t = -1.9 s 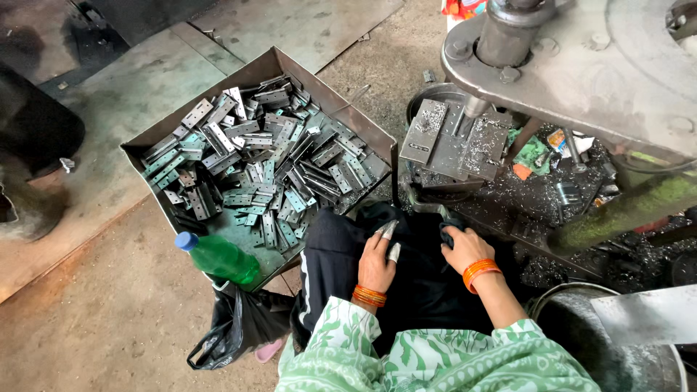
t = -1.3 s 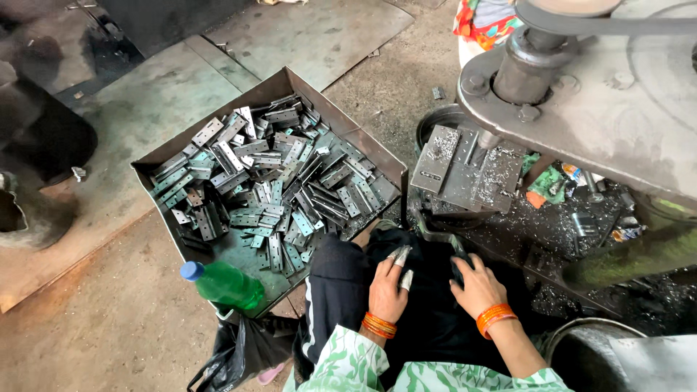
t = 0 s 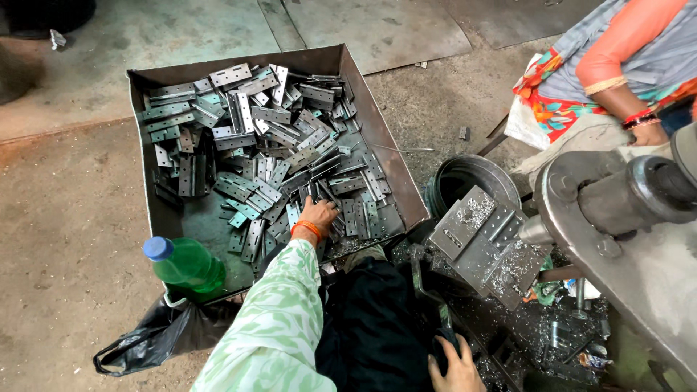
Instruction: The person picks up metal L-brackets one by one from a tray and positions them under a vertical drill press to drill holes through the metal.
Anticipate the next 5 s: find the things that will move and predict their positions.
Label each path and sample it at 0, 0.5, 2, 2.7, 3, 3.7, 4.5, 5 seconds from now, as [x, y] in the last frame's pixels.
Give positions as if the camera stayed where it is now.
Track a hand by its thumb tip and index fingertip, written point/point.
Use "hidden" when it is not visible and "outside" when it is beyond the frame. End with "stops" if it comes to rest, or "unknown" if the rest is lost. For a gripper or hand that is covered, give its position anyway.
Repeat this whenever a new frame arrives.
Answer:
steel hinge bracket: hidden [321, 198] [437, 256] [461, 259] [475, 261] [466, 250] stops
rag-wrapped drill press lever: [446, 343] [448, 345] [444, 342] [432, 334] [434, 332] [427, 333] [419, 341] [447, 327]
left hand: [325, 226]/[335, 215] [332, 239]/[338, 210] [413, 276]/[430, 255] [446, 303]/[453, 286] [443, 291]/[465, 279] [450, 276]/[459, 263] [431, 295]/[444, 276] [369, 299]/[373, 282]
right hand: [430, 359]/[439, 335] [430, 361]/[438, 336] [426, 358]/[436, 336] [417, 361]/[427, 332] [417, 360]/[428, 332] [419, 349]/[438, 319] [407, 355]/[428, 323] [443, 337]/[455, 315]

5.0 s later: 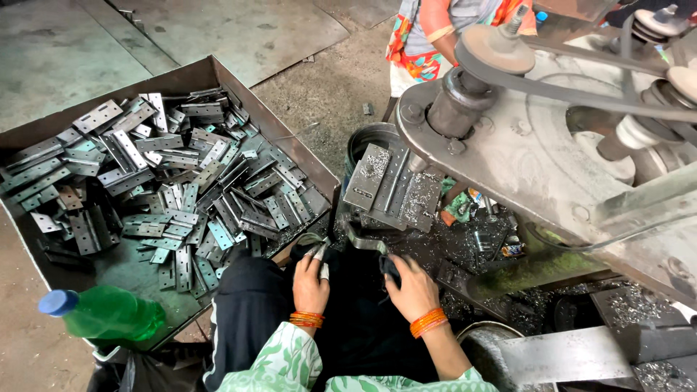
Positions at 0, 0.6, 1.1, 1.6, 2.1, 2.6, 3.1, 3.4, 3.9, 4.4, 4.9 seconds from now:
steel hinge bracket: [391, 196] [392, 190] [393, 185] [395, 180] [396, 178] [397, 172] [398, 172] [396, 171] [398, 170] [402, 194] [402, 194]
rag-wrapped drill press lever: [389, 267] [393, 268] [380, 291] [388, 278] [383, 290] [384, 286] [383, 288] [387, 278] [383, 292] [392, 274] [388, 294]
left hand: [322, 273]/[320, 256] [383, 229]/[380, 214] [383, 216]/[384, 198] [384, 210]/[384, 197] [386, 205]/[387, 194] [389, 198]/[389, 190] [389, 200]/[390, 189] [392, 199]/[391, 188] [392, 199]/[392, 189] [371, 225]/[372, 212] [313, 273]/[305, 251]
right hand: [388, 276]/[392, 254] [387, 278]/[389, 263] [375, 311]/[370, 290] [386, 295]/[385, 279] [384, 307]/[382, 294] [383, 304]/[376, 297] [382, 305]/[377, 300] [391, 293]/[389, 284] [380, 308]/[374, 299] [387, 279]/[390, 264] [384, 289]/[388, 278]

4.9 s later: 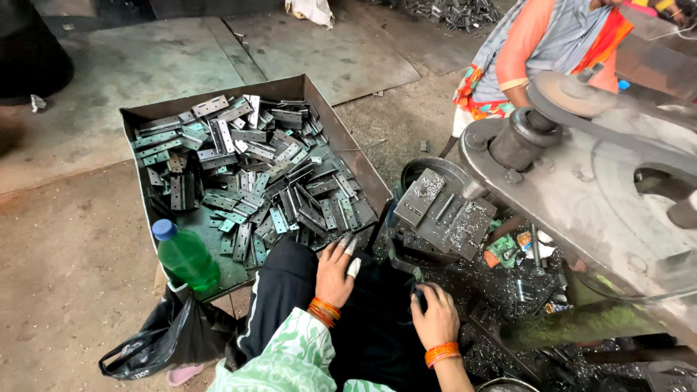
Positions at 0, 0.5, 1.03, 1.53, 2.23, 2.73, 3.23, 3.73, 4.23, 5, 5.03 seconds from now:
black cloth: [376, 327] [376, 327] [401, 342] outside outside outside outside outside [414, 376] [347, 332] [347, 331]
rag-wrapped drill press lever: [420, 294] hidden hidden hidden [435, 277] stops
left hand: [353, 266]/[351, 245] [343, 257]/[330, 235] [337, 263]/[321, 239] [368, 278]/[358, 252] [370, 323]/[363, 309] [343, 295]/[360, 291] [337, 263]/[346, 245] [344, 271]/[357, 260] [282, 199]/[269, 175] [250, 114]/[268, 89] [252, 116]/[268, 92]
right hand: [414, 296]/[419, 287] [426, 292]/[428, 286] [441, 293]/[439, 273] [626, 332]/[621, 323] outside [462, 358]/[458, 351] [466, 312]/[464, 305] [463, 333]/[460, 326] [462, 306]/[464, 294] [469, 310]/[471, 305] [468, 309]/[469, 304]

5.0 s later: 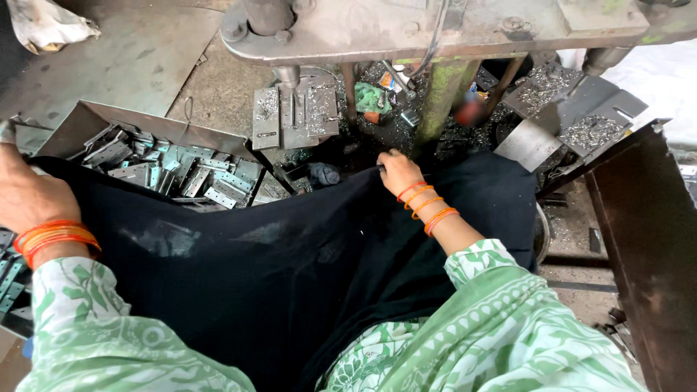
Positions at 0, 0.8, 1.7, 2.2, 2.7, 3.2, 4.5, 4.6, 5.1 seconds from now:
black cloth: [305, 267] [311, 256] [349, 255] [344, 256] [352, 257] [342, 263] [311, 254] [310, 264] [311, 274]
left hand: [32, 179]/[18, 144] [183, 183]/[186, 183] [197, 194]/[195, 188] [191, 201]/[189, 196] [198, 207]/[197, 201] [199, 218]/[197, 216] [248, 238]/[248, 226] [253, 264]/[254, 251] [204, 359]/[196, 357]
right hand: [383, 170]/[381, 164] [375, 214]/[362, 206] [437, 290]/[430, 270] unknown

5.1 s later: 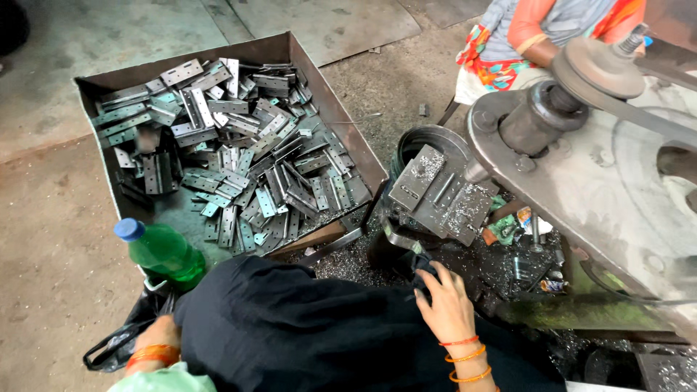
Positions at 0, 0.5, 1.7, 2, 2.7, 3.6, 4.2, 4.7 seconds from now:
steel hinge bracket: hidden hidden [423, 223] [438, 231] [441, 214] [434, 203] [436, 202] [437, 195]
black cloth: [327, 332] [388, 328] stops
rag-wrapped drill press lever: [425, 272] [422, 268] [439, 280] [439, 280] [439, 280] [406, 302] [404, 304] [410, 295]
left hand: [186, 321]/[181, 309] [318, 211]/[325, 185] [404, 240]/[411, 227] [412, 228]/[413, 222] [420, 238]/[420, 227] [423, 227]/[422, 218] [420, 226]/[422, 217] [426, 218]/[428, 208]
right hand: [417, 293]/[419, 272] [408, 295]/[412, 273] [427, 288]/[433, 262] [457, 248]/[466, 232] [439, 250]/[444, 232] [398, 320]/[421, 297] [397, 318]/[419, 297] [403, 310]/[421, 289]

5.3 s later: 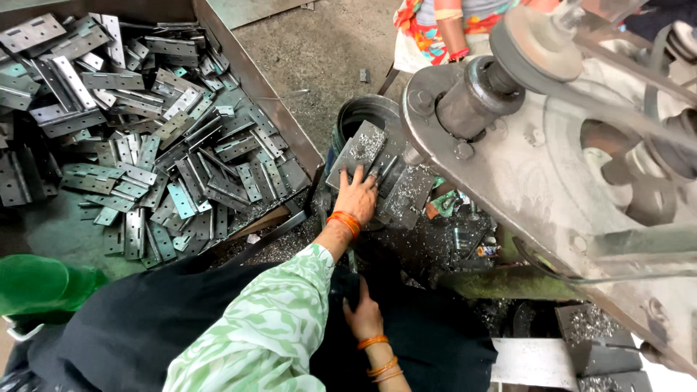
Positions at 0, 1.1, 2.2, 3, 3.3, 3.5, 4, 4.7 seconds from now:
steel hinge bracket: [384, 172] [390, 158] [397, 159] stops
steel hinge bracket: hidden hidden [225, 158] [227, 159] [254, 171] [307, 159] [377, 195] [384, 184]
rag-wrapped drill press lever: [350, 289] [348, 288] [361, 278] [360, 279] [361, 281] [363, 280] [367, 277] [353, 288]
left hand: [370, 195]/[372, 185] [375, 185]/[376, 176] [244, 188]/[243, 181] [240, 193]/[244, 191] [245, 185]/[252, 170] [298, 176]/[304, 146] [363, 219]/[364, 204] [367, 207]/[368, 194]
right hand: [343, 302]/[363, 275] [343, 300]/[362, 272] [361, 289]/[377, 263] [359, 288]/[375, 262] [357, 289]/[371, 262] [353, 291]/[368, 263] [355, 291]/[373, 262] [347, 299]/[366, 272]

